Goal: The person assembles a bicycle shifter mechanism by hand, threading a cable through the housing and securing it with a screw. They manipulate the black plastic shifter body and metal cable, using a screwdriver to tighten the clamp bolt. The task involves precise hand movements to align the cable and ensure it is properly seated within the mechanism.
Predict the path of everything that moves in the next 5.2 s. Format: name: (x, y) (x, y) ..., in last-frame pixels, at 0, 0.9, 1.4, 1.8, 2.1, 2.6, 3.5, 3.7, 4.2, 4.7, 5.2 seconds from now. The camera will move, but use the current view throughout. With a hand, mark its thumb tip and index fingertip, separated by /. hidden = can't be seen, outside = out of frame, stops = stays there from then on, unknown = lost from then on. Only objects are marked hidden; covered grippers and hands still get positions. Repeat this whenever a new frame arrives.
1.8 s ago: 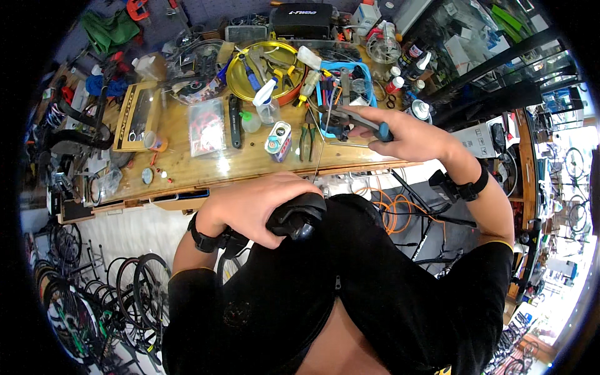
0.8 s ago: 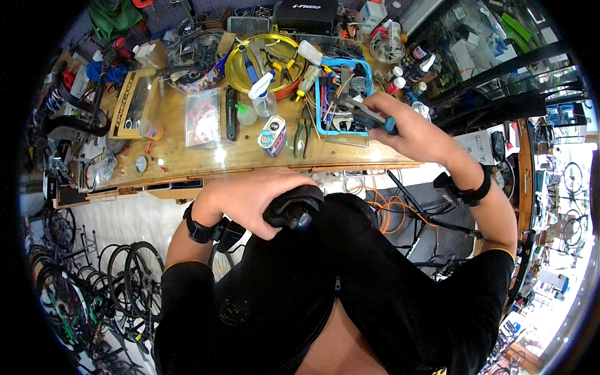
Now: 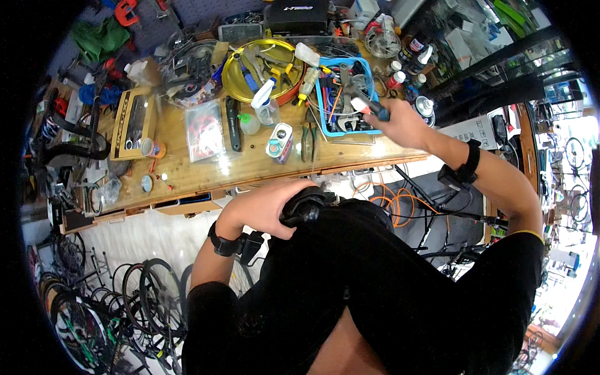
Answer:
black bicycle shifter lever: (306, 206) (376, 213) (477, 243) (497, 243) (500, 252) (478, 292) outside outside (477, 353) (491, 344) (510, 319)
thin steel cable: (312, 155) (407, 168) (501, 229) (518, 234) (521, 241) (507, 272) hidden hidden (496, 340) (505, 336) (518, 310)
left hand: (293, 231)/(316, 191) (361, 240)/(394, 209) (459, 253)/(480, 245) (481, 253)/(498, 243) (484, 260)/(502, 249) (462, 299)/(484, 280) outside outside (467, 359)/(481, 344) (485, 349)/(496, 339) (505, 323)/(513, 317)
right hand: (366, 119)/(383, 124) (441, 206)/(446, 197) (458, 345)/(458, 342) (431, 333)/(428, 333) (438, 340)/(434, 339) (436, 335)/(433, 336) (397, 331)/(391, 330) (404, 332)/(399, 331) (427, 342)/(424, 340) (451, 343)/(453, 340) (480, 329)/(481, 327)

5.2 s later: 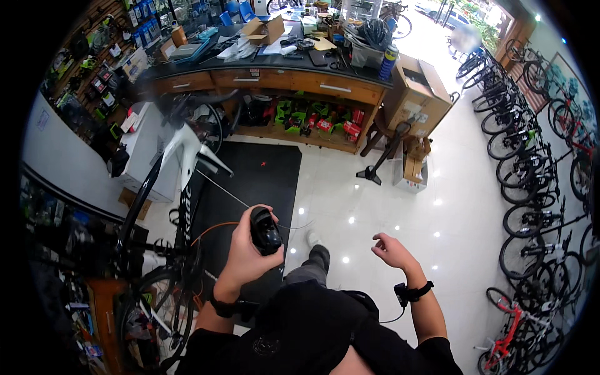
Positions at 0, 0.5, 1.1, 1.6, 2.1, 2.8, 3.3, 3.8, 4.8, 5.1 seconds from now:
black bicycle shifter lever: (265, 231) (289, 86) (285, 44) (289, 38) (269, 23) (244, 11) (245, 8) (246, 9) (251, 7) (252, 7)
thin steel cable: (232, 196) (269, 65) (269, 36) (315, 28) outside outside stops
left hand: (283, 248)/(270, 210) (303, 98)/(295, 74) (297, 51)/(285, 39) (294, 43)/(289, 32) (280, 28)/(269, 17) (254, 14)/(242, 3) (253, 13)/outside (251, 17)/(243, 0) (259, 13)/outside (258, 14)/outside
right hand: (373, 248)/(375, 240) (365, 121)/(369, 121) (300, 62)/(302, 64) (292, 23)/(285, 25) outside outside outside outside stops

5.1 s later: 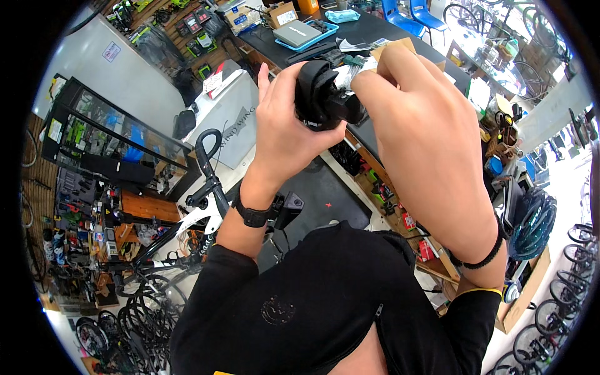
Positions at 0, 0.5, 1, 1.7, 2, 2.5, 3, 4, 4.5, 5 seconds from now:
black bicycle shifter lever: (325, 95) (336, 95) (362, 108) (393, 130) (413, 151) (386, 154) (379, 150) (318, 114) (289, 97) (217, 84)
thin steel cable: (347, 91) (355, 82) hidden hidden hidden hidden hidden (403, 120) (372, 89) (294, 50)
left hand: (340, 119)/(314, 68) (348, 119)/(327, 68) (355, 126)/(358, 88) (371, 137)/(335, 77) (375, 144)/(393, 123) (365, 163)/(350, 128) (355, 155)/(336, 123) (337, 148)/(324, 95) (314, 130)/(309, 81) (249, 121)/(228, 65)
right hand: (384, 106)/(378, 94) (385, 101)/(378, 87) (399, 116)/(392, 103) (407, 163)/(409, 139) (409, 172)/(407, 145) (404, 181)/(401, 148) (410, 165)/(408, 140) (410, 135)/(403, 137) (381, 98)/(364, 99) (311, 69)/(293, 85)

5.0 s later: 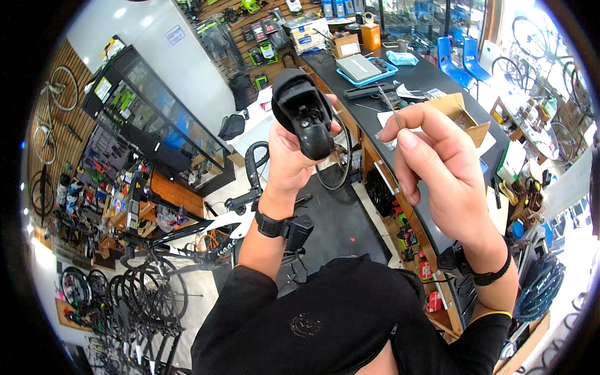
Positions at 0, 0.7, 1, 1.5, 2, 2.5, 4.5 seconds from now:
black bicycle shifter lever: (304, 112) (227, 115) (181, 126) (82, 244) hidden hidden hidden
thin steel cable: (393, 112) (353, 129) (315, 129) (153, 305) hidden hidden hidden
left hand: (329, 155)/(314, 96) (257, 148)/(222, 93) (204, 147)/(171, 101) (139, 281)/(61, 212) unknown
right hand: (404, 133)/(385, 141) (361, 152)/(363, 138) (336, 171)/(328, 144) (185, 326)/(117, 307) unknown

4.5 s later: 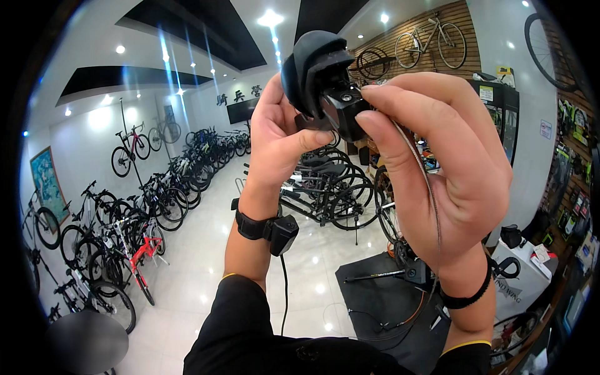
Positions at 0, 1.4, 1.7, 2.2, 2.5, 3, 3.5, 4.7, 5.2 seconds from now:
black bicycle shifter lever: (324, 84) (328, 84) (326, 85) (323, 86) (325, 86) (319, 87) (322, 96) (339, 114) (333, 113)
left hand: (336, 134)/(307, 63) (341, 134)/(319, 74) (342, 133)/(320, 73) (341, 137)/(321, 73) (343, 137)/(322, 72) (342, 135)/(312, 76) (347, 144)/(321, 81) (352, 154)/(321, 83) (347, 156)/(324, 91)
right hand: (376, 114)/(382, 90) (370, 105)/(380, 91) (373, 101)/(384, 88) (385, 113)/(397, 100) (388, 114)/(399, 99) (383, 118)/(388, 100) (396, 152)/(410, 124) (407, 183)/(438, 163) (390, 193)/(419, 170)

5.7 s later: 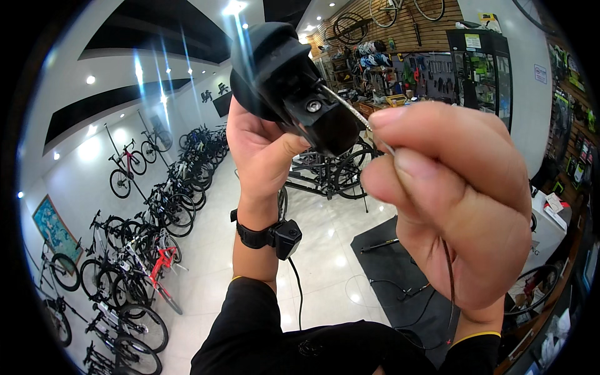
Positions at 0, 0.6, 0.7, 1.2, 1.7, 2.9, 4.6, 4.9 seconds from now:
thin steel cable: (392, 151) (403, 126) (404, 136) (390, 137) (381, 119) hidden hidden hidden
right hand: (371, 177)/(393, 146) (389, 158)/(408, 121) (383, 162)/(404, 124) (378, 157)/(393, 129) (378, 140)/(378, 114) unknown

